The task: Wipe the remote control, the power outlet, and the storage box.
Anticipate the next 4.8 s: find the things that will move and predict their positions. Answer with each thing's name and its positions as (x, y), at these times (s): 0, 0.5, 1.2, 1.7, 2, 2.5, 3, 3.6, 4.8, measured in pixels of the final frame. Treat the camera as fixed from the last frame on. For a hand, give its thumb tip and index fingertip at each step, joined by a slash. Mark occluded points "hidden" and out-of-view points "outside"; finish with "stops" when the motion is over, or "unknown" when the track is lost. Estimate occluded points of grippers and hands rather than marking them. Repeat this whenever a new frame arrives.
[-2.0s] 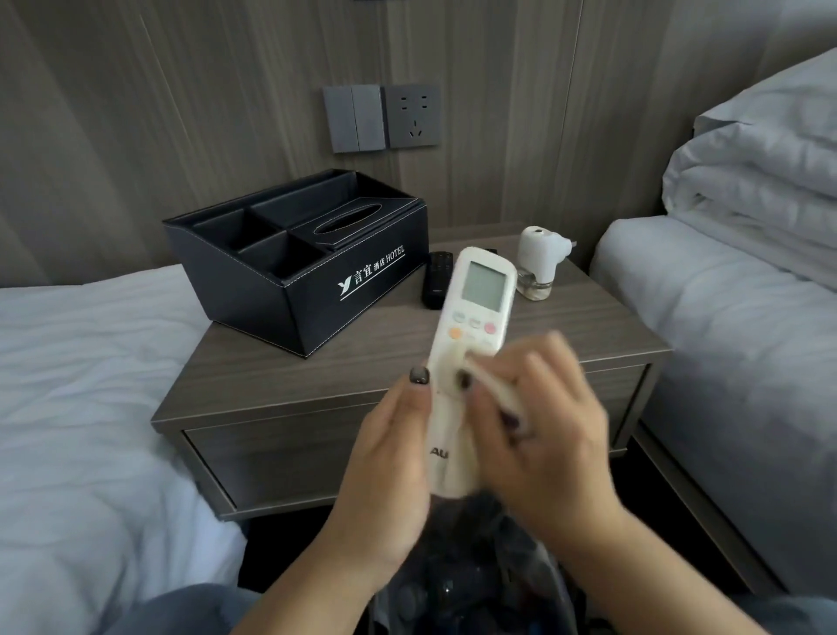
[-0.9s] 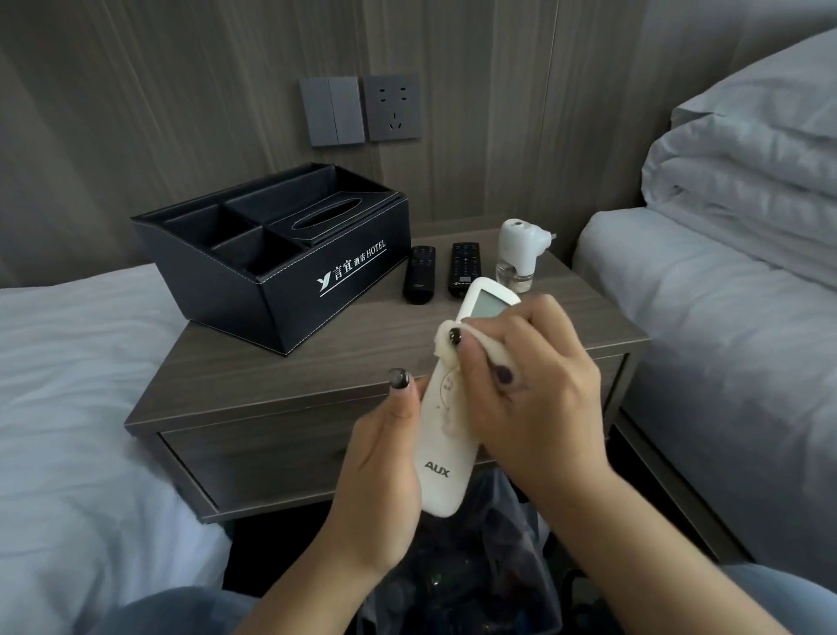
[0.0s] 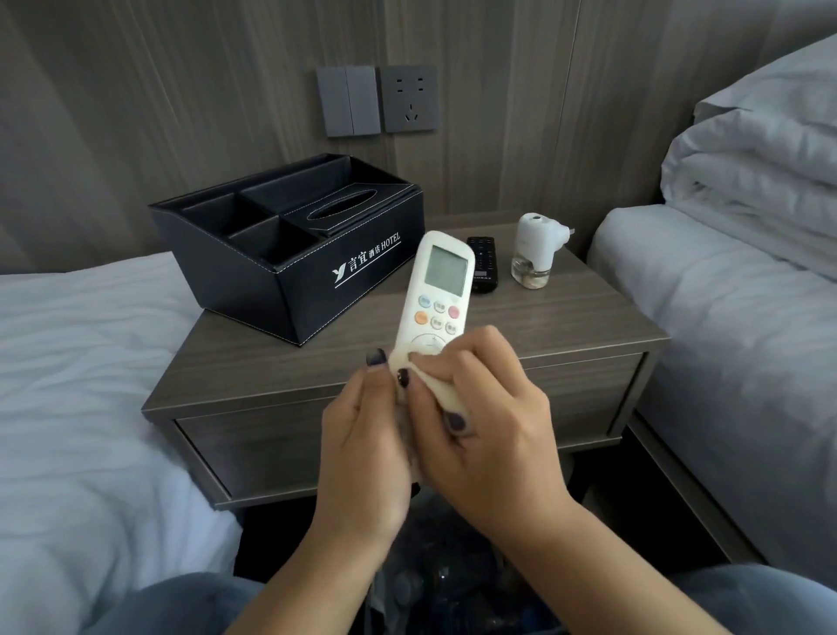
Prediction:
white air conditioner remote: (425, 351) (485, 391) (458, 410) (400, 369) (376, 352) (473, 387) (488, 413) (450, 394) (376, 357)
cream polka-dot cloth: (435, 390) (546, 324) (487, 366) (385, 471) (411, 468) (506, 368) (548, 329) (473, 354) (433, 389)
left hand: (386, 366)/(428, 380) (454, 380)/(495, 407) (452, 387)/(496, 378) unknown
right hand: (420, 366)/(421, 367) (570, 284)/(567, 299) (488, 329)/(488, 340) (395, 436)/(392, 419) (429, 397)/(414, 412) (527, 299)/(506, 315) (578, 263)/(558, 289) (464, 331)/(463, 326) (418, 378)/(432, 370)

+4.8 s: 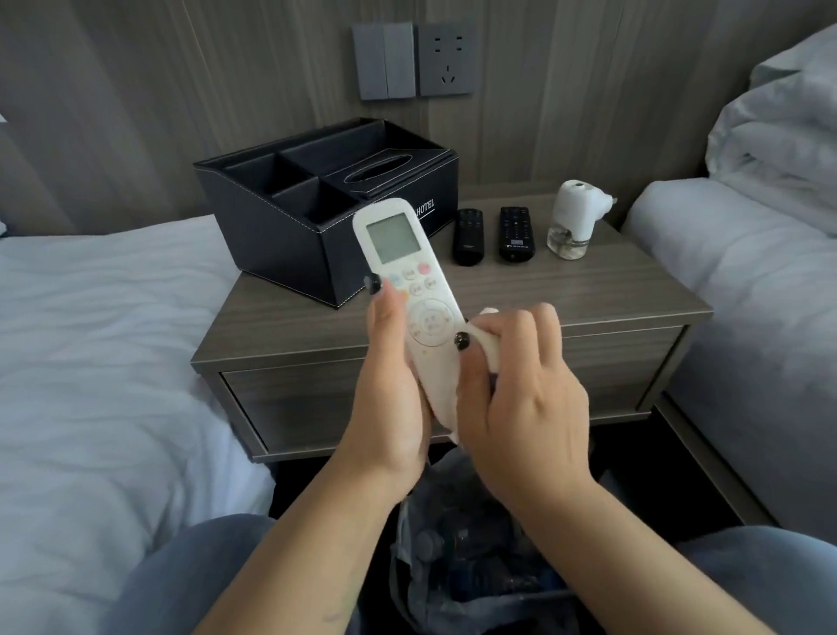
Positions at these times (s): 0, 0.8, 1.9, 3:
white air conditioner remote: (426, 312) (519, 288) (572, 260) (572, 260)
cream polka-dot cloth: (479, 347) (649, 326) (507, 360) (458, 297)
left hand: (389, 277)/(460, 282) (534, 321)/(528, 267) (493, 316)/(505, 317) (344, 246)/(319, 240)
right hand: (465, 335)/(477, 329) (654, 247)/(639, 255) (551, 286)/(534, 273) (470, 296)/(466, 262)

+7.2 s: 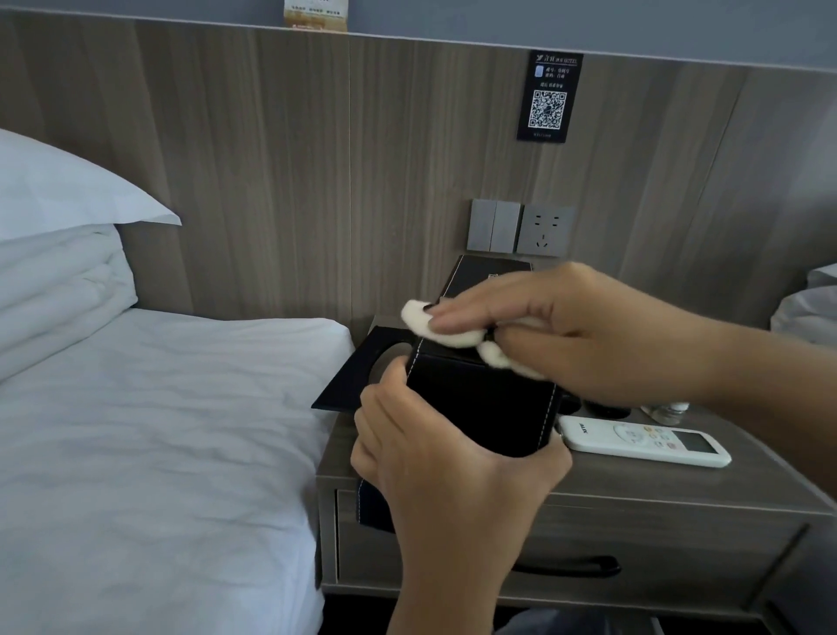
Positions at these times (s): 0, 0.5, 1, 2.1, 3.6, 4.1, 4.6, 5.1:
cream polka-dot cloth: (468, 338) (501, 269) (469, 336) (515, 96) (536, 193) (571, 121) (563, 142) (563, 183)
black leather storage box: hidden hidden (469, 381) (505, 290) (482, 299) (491, 293) (479, 300) (475, 303)
right hand: (492, 335)/(425, 329) (498, 259)/(475, 256) (491, 326)/(429, 332) (527, 89)/(471, 87) (551, 228)/(535, 218) (488, 121)/(474, 132) (477, 136)/(472, 149) (453, 176)/(436, 178)

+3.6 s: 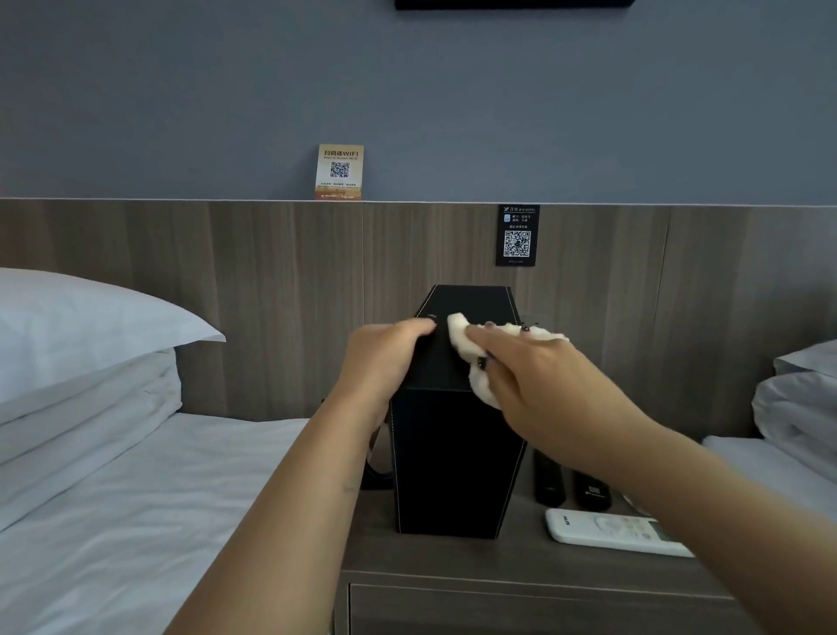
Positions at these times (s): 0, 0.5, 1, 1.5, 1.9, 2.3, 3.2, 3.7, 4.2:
cream polka-dot cloth: (481, 351) (512, 288) (513, 295) (504, 338) (465, 293) (500, 332) (444, 292) (442, 337) (459, 327)
left hand: (436, 321)/(437, 342) (412, 308)/(415, 343) (413, 315)/(420, 335) (419, 321)/(425, 330) (416, 321)/(423, 331) (406, 323)/(417, 328) (399, 403)/(407, 439) (398, 400)/(411, 438) (400, 394)/(409, 428)
right hand: (492, 375)/(483, 366) (454, 290)/(447, 294) (451, 293)/(449, 300) (428, 337)/(419, 335) (464, 291)/(467, 303) (446, 318)/(430, 317) (404, 321)/(390, 306) (409, 368)/(391, 337) (430, 348)/(417, 319)

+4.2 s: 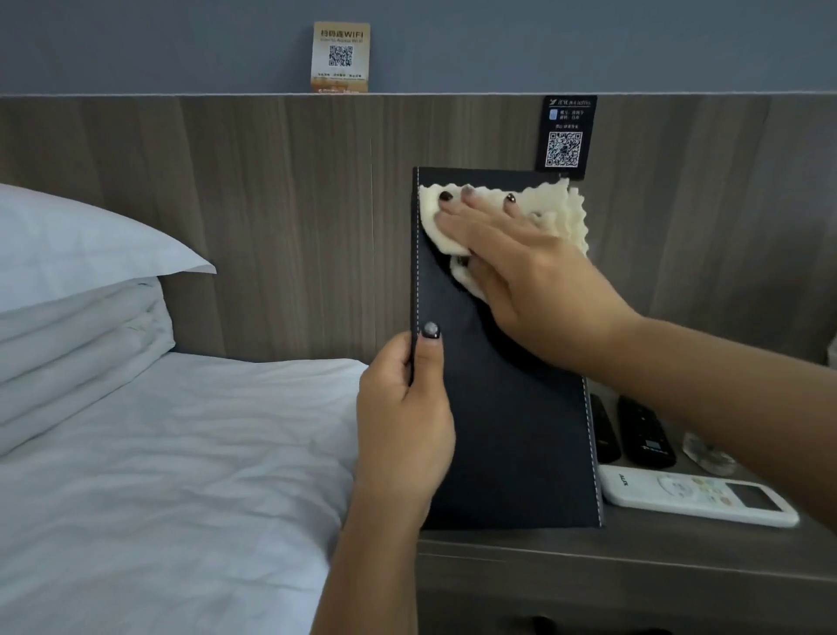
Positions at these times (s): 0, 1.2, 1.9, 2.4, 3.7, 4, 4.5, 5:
cream polka-dot cloth: (510, 229) (502, 331) (533, 344) (463, 238) (493, 291) (456, 228) (504, 340) (438, 327)
black leather storage box: (507, 360) (483, 319) (472, 329) (461, 340) (476, 350) (476, 352) (468, 355) (465, 393)
left hand: (428, 319)/(438, 366) (374, 325)/(469, 313) (423, 334)/(483, 325) (404, 323)/(453, 313) (430, 312)/(483, 310) (415, 314)/(464, 321) (385, 312)/(419, 308) (402, 397)/(435, 415)
right hand: (470, 257)/(450, 221) (448, 356)/(421, 305) (501, 371)/(475, 317) (408, 264)/(394, 248) (503, 302)/(480, 288) (442, 234)/(433, 242) (469, 360)/(425, 332) (438, 318)/(413, 321)

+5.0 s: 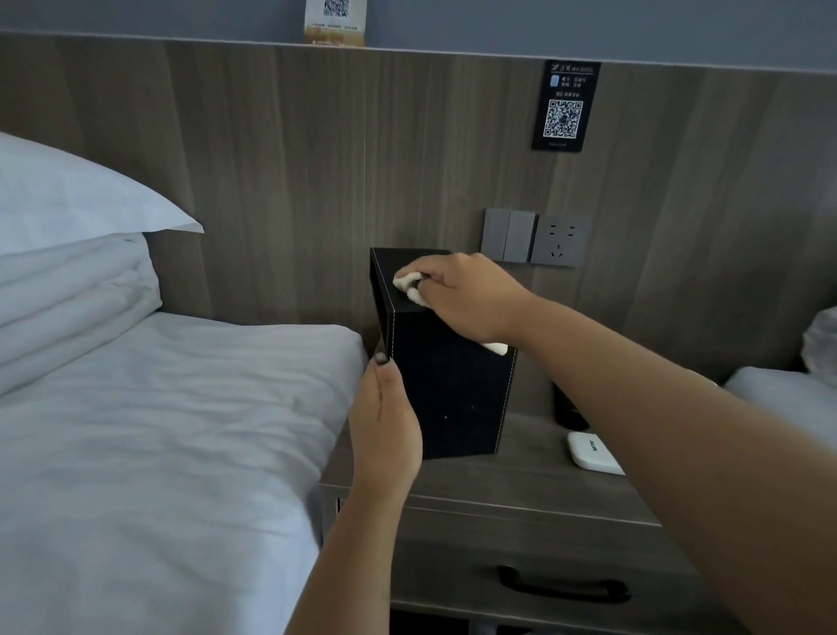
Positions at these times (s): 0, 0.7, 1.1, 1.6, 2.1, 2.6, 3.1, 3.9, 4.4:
cream polka-dot cloth: (421, 291) (447, 190) (420, 148) (378, 139) (420, 125) (484, 163) (477, 167) (585, 169) (756, 431)
black leather storage box: (445, 356) (516, 336) (517, 279) (468, 268) (516, 267) (509, 292) (496, 299) (519, 271) (643, 320)
left hand: (383, 357)/(415, 377) (410, 233)/(443, 288) (495, 314)/(479, 242) (525, 370)/(463, 282) (558, 373)/(492, 240) (575, 406)/(494, 258) (565, 384)/(495, 264) (608, 411)/(537, 268) (617, 483)/(665, 304)
right hand: (421, 282)/(397, 285) (465, 168)/(426, 179) (431, 126)/(412, 156) (383, 120)/(383, 147) (437, 105)/(412, 126) (466, 220)/(423, 198) (457, 198)/(419, 203) (607, 193)/(570, 168) (766, 488)/(764, 381)

